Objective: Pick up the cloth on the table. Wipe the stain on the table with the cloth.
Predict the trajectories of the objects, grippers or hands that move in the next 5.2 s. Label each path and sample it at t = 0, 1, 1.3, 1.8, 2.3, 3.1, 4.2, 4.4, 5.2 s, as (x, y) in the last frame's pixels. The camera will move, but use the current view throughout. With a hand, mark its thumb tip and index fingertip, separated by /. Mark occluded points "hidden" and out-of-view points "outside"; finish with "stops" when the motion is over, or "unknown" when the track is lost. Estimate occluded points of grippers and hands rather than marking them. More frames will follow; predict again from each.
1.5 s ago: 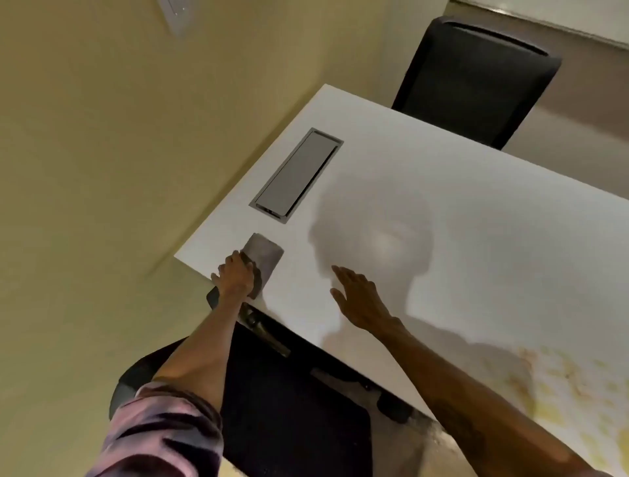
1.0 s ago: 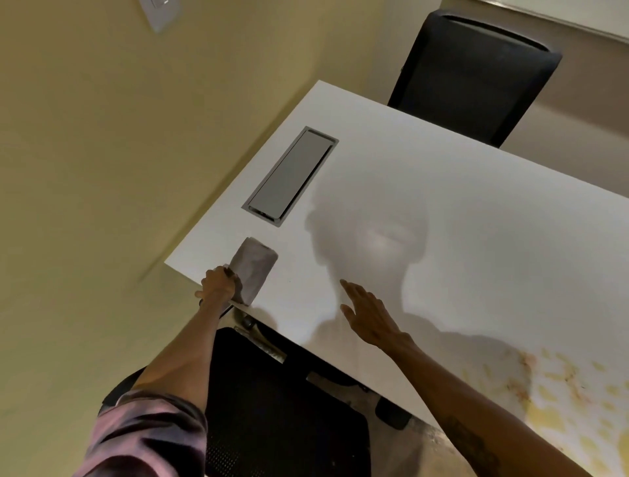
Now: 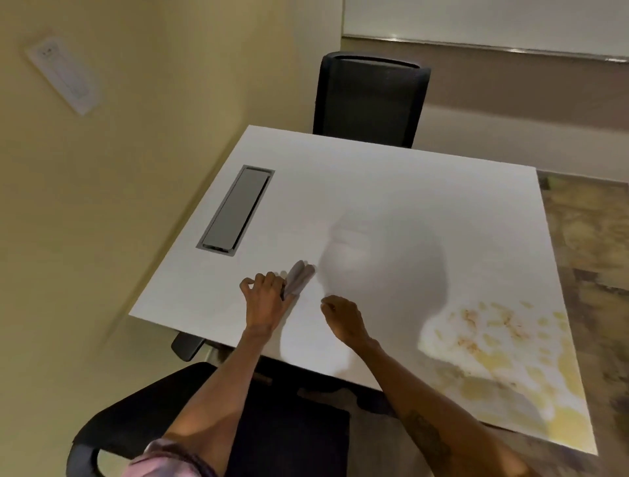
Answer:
folded grey cloth: (296, 280) (590, 415) outside (579, 409) (571, 413) (574, 414) (534, 417) (542, 416) (556, 404)
left hand: (292, 294)/(279, 292) (530, 402)/(517, 386) (450, 351)/(429, 340) (422, 333)/(402, 315) (421, 316)/(408, 297) (416, 313)/(405, 298) (420, 316)/(407, 296) stops
right hand: (327, 306)/(327, 317) (609, 406)/(597, 414) outside (575, 413)/(584, 405) (548, 405)/(574, 399) (564, 400)/(588, 389) (521, 413)/(538, 397) (544, 414)/(566, 406) (575, 396)/(594, 413)

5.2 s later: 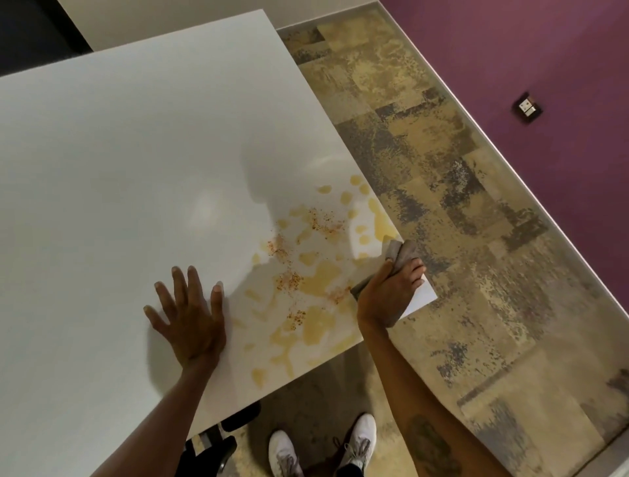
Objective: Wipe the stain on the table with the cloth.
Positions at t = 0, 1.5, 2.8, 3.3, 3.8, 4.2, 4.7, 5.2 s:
folded grey cloth: (387, 275) (333, 210) (329, 243) (291, 193) (287, 236) (300, 291) (303, 333) (282, 289)
left hand: (216, 290)/(188, 274) (215, 289)/(187, 275) (217, 289)/(188, 272) (212, 288)/(186, 269) (205, 290)/(184, 276) (206, 291)/(188, 273) (191, 327)/(168, 307) (196, 323)/(173, 305)
right hand: (394, 261)/(415, 262) (327, 208)/(320, 184) (321, 225)/(341, 218) (279, 183)/(281, 168) (275, 239)/(265, 216) (293, 292)/(275, 277) (292, 326)/(278, 306) (272, 273)/(284, 261)

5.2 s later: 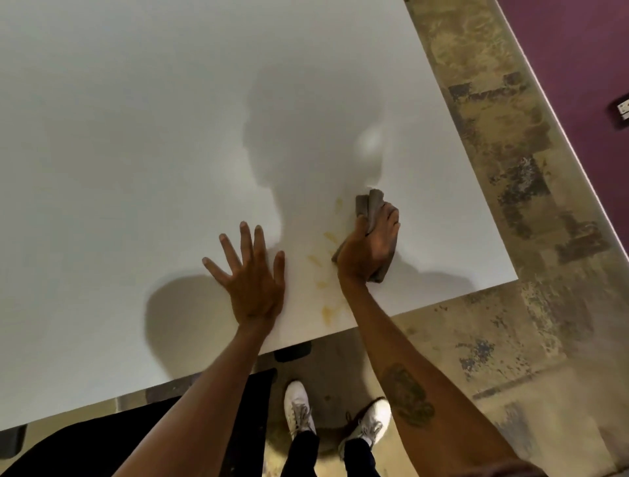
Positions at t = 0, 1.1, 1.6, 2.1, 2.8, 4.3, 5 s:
folded grey cloth: (371, 234) (323, 264) (328, 315) (331, 331) (340, 334) (514, 297) (543, 269)
left hand: (278, 252)/(254, 232) (267, 253)/(256, 232) (272, 268)/(263, 244) (274, 271)/(265, 248) (276, 267)/(262, 247) (284, 268)/(265, 263) (287, 258)/(263, 262)
right hand: (368, 215)/(375, 207) (312, 268)/(297, 246) (323, 320)/(301, 306) (322, 347)/(302, 333) (322, 361)/(306, 346) (484, 300)/(474, 294) (551, 253)/(538, 237)

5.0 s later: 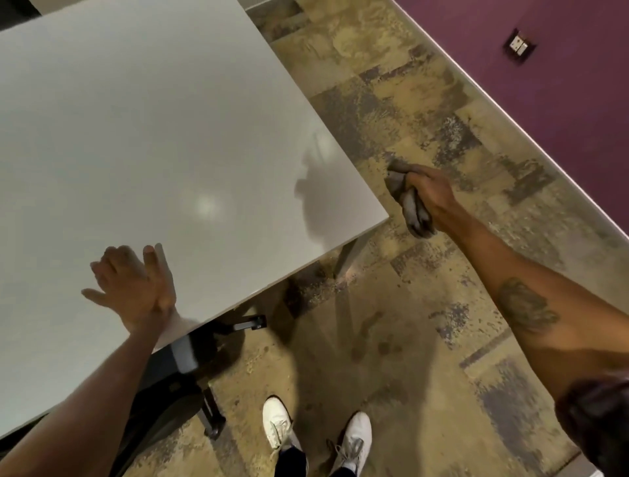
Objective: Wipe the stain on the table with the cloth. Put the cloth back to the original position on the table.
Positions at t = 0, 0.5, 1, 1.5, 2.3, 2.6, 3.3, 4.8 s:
folded grey cloth: (410, 199) (356, 142) (342, 136) (363, 161) (406, 216) (416, 229) (308, 267) outside
left hand: (141, 255)/(124, 267) (148, 249)/(127, 257) (149, 247)/(126, 254) (151, 245)/(125, 255) (151, 247)/(124, 258) (153, 245)/(127, 261) (123, 245)/(128, 259) outside
right hand: (410, 180)/(394, 169) (354, 128)/(341, 115) (336, 121)/(323, 111) (357, 146)/(343, 141) (396, 203)/(377, 192) (406, 215)/(388, 207) (303, 248)/(286, 237) outside

